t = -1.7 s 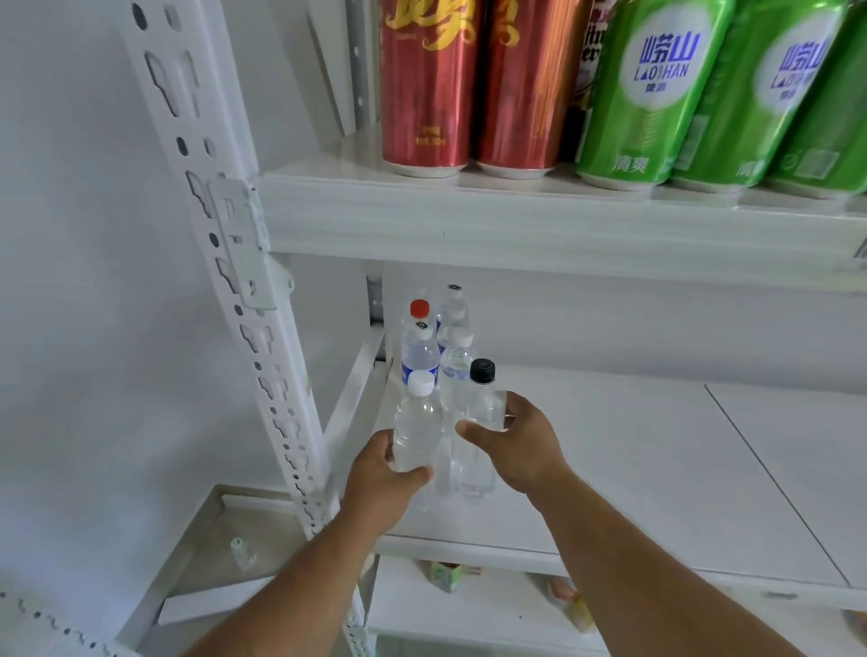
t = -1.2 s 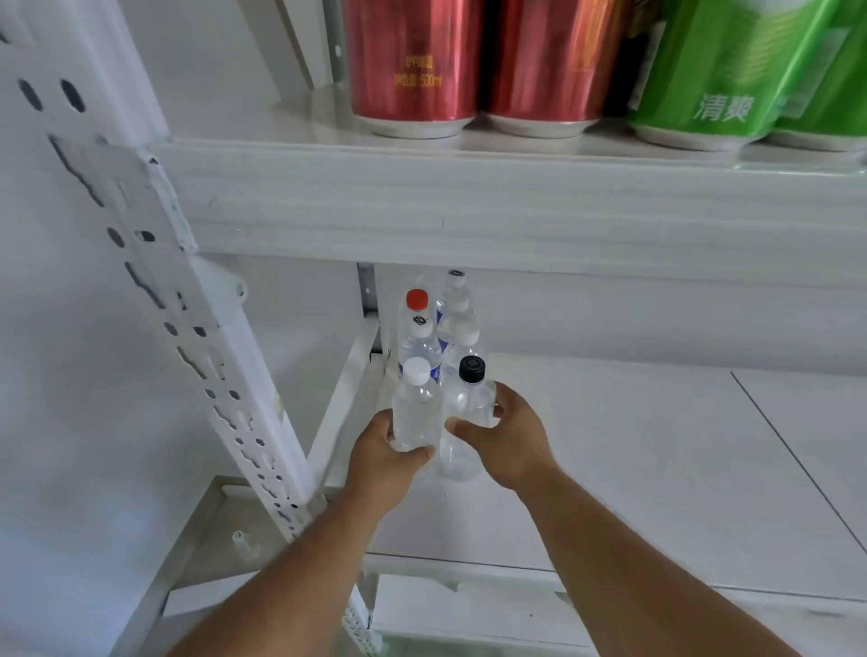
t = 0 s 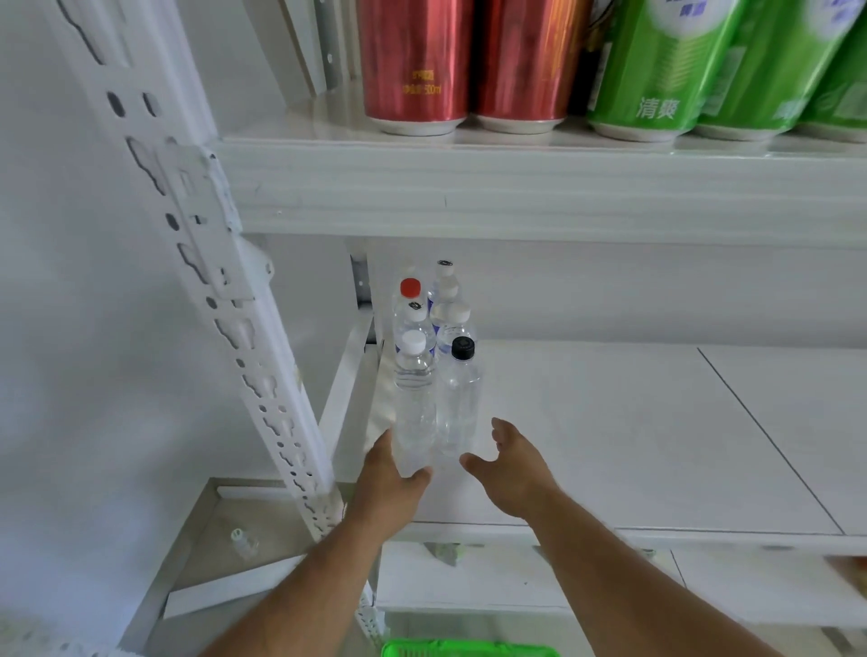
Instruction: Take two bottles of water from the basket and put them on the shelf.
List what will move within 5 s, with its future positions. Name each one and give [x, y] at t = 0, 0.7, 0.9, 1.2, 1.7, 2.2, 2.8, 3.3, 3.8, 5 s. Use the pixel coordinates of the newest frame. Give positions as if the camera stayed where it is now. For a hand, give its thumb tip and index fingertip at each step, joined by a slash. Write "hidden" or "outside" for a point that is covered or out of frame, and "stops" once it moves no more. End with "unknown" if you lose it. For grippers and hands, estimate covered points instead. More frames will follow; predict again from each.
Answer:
left hand: [428, 465]/[389, 426] [494, 646]/[461, 573] outside/[474, 646] outside outside outside outside outside outside outside
right hand: [463, 454]/[495, 416] [532, 633]/[544, 556] outside/[575, 628] outside outside outside outside outside outside outside

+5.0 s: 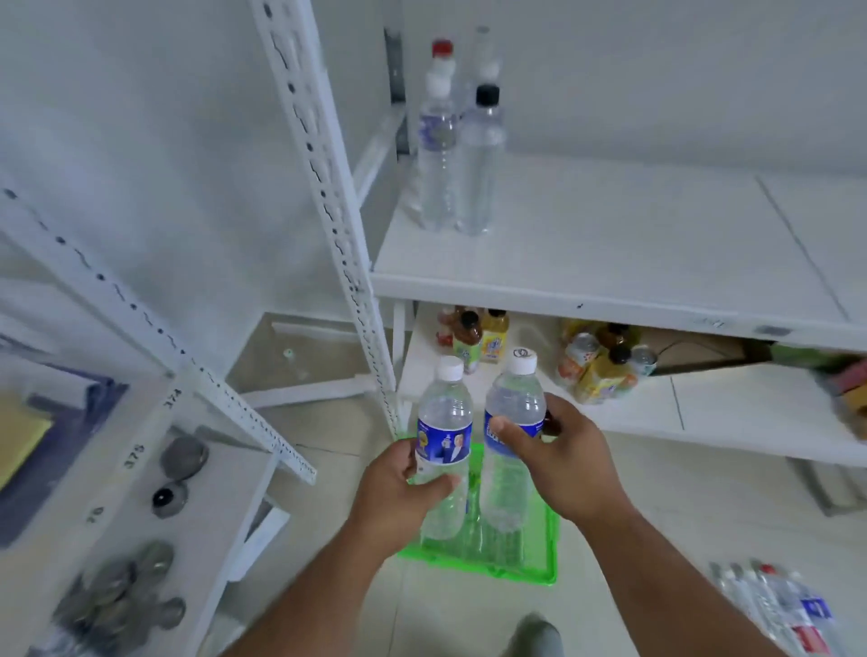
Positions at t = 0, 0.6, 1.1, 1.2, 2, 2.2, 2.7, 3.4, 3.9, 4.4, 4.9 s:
water bottle with blue label and white cap: [443, 447] [419, 418] [473, 304] [474, 291] [435, 180] stops
water bottle with blue label and marked white cap: [512, 439] [543, 383] [581, 252] [576, 236] [509, 160] [501, 166] [481, 164] [479, 172] [481, 176] stops
left hand: [454, 483]/[444, 458] [436, 467]/[424, 415] [488, 347]/[467, 314] [489, 332]/[469, 300] [448, 214]/[433, 192] [444, 203]/[431, 185] [442, 206]/[428, 182] [442, 218]/[425, 193] [437, 224]/[426, 195] [427, 241]/[407, 208] [430, 290]/[422, 246]
right hand: [496, 425]/[505, 408] [527, 350]/[537, 339] [572, 204]/[574, 216] [565, 187]/[569, 201] [495, 144]/[510, 143] [487, 155]/[502, 150] [466, 159]/[483, 147] [459, 170]/[488, 151] [466, 185]/[491, 161] [476, 206]/[509, 185] [468, 284]/[499, 256]

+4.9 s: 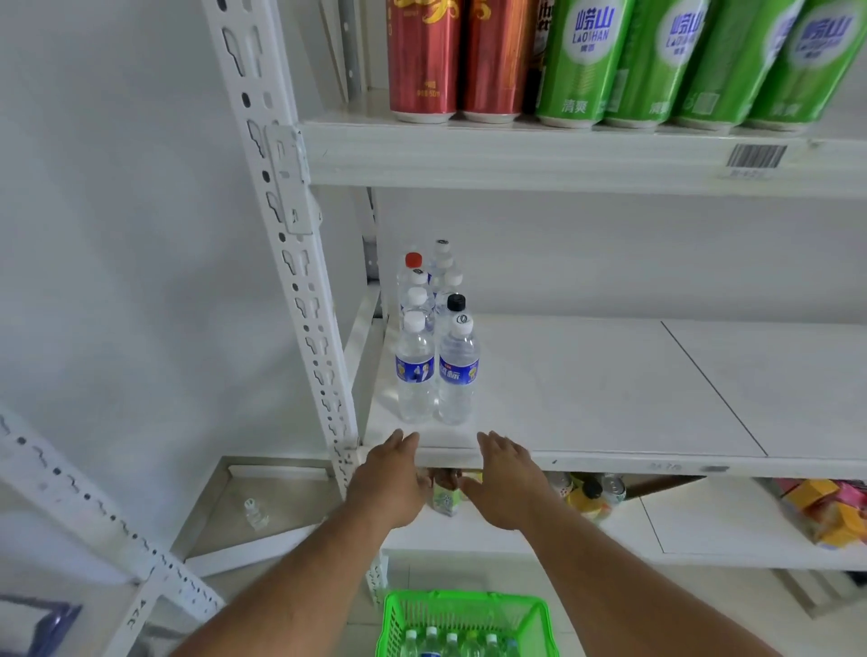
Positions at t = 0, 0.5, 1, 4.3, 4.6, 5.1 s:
unlabelled clear water bottle with white cap: [409, 645] [409, 645] [409, 645] outside outside outside
water bottle with blue label and marked white cap: [431, 645] [431, 645] [431, 645] outside outside outside
left hand: [425, 475]/[412, 428] [497, 637]/[467, 562] outside outside outside outside
right hand: [461, 472]/[482, 435] [555, 649]/[567, 566] outside outside/[423, 656] outside [440, 652]/[447, 645]

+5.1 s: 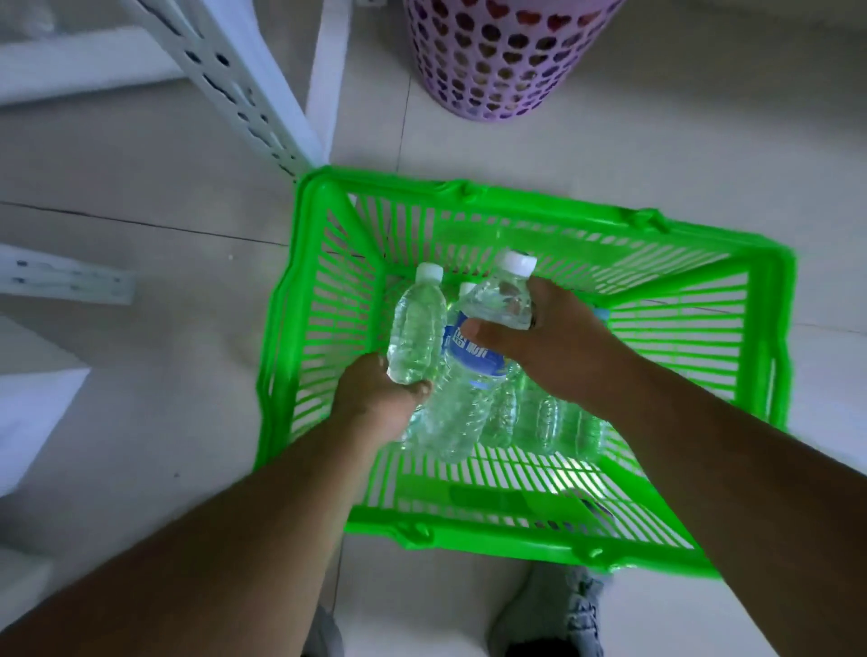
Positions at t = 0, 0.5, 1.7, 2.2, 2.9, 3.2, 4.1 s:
unlabelled clear water bottle with white cap: [416, 345] [310, 406] hidden hidden hidden hidden hidden
water bottle with blue label and marked white cap: [477, 356] [693, 435] hidden hidden hidden hidden hidden

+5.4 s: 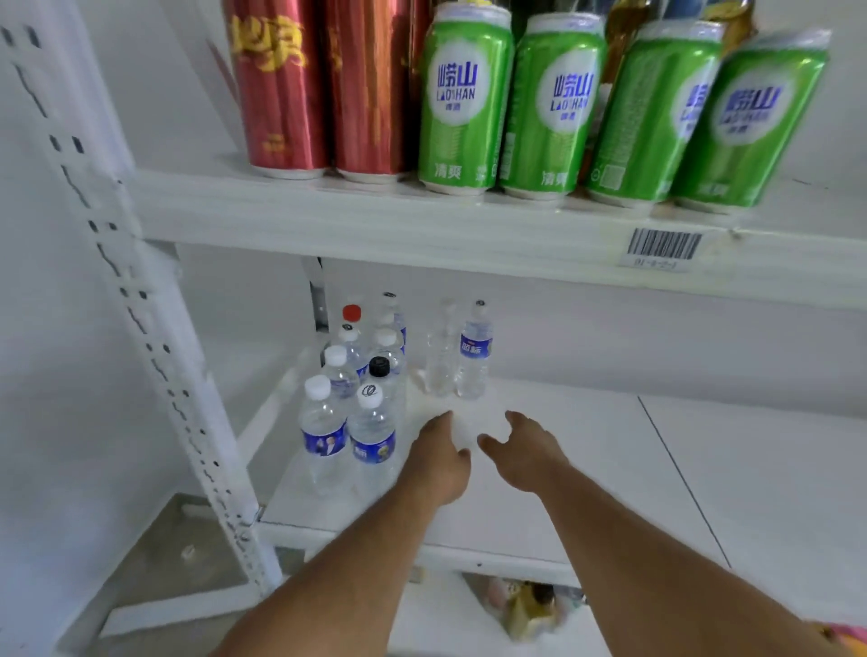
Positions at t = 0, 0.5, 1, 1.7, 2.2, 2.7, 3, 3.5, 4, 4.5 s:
left hand: [464, 445]/[444, 408] [423, 568]/[421, 502] outside outside outside outside outside outside outside outside
right hand: [481, 431]/[512, 411] [457, 565]/[485, 522] outside outside outside outside outside outside outside outside

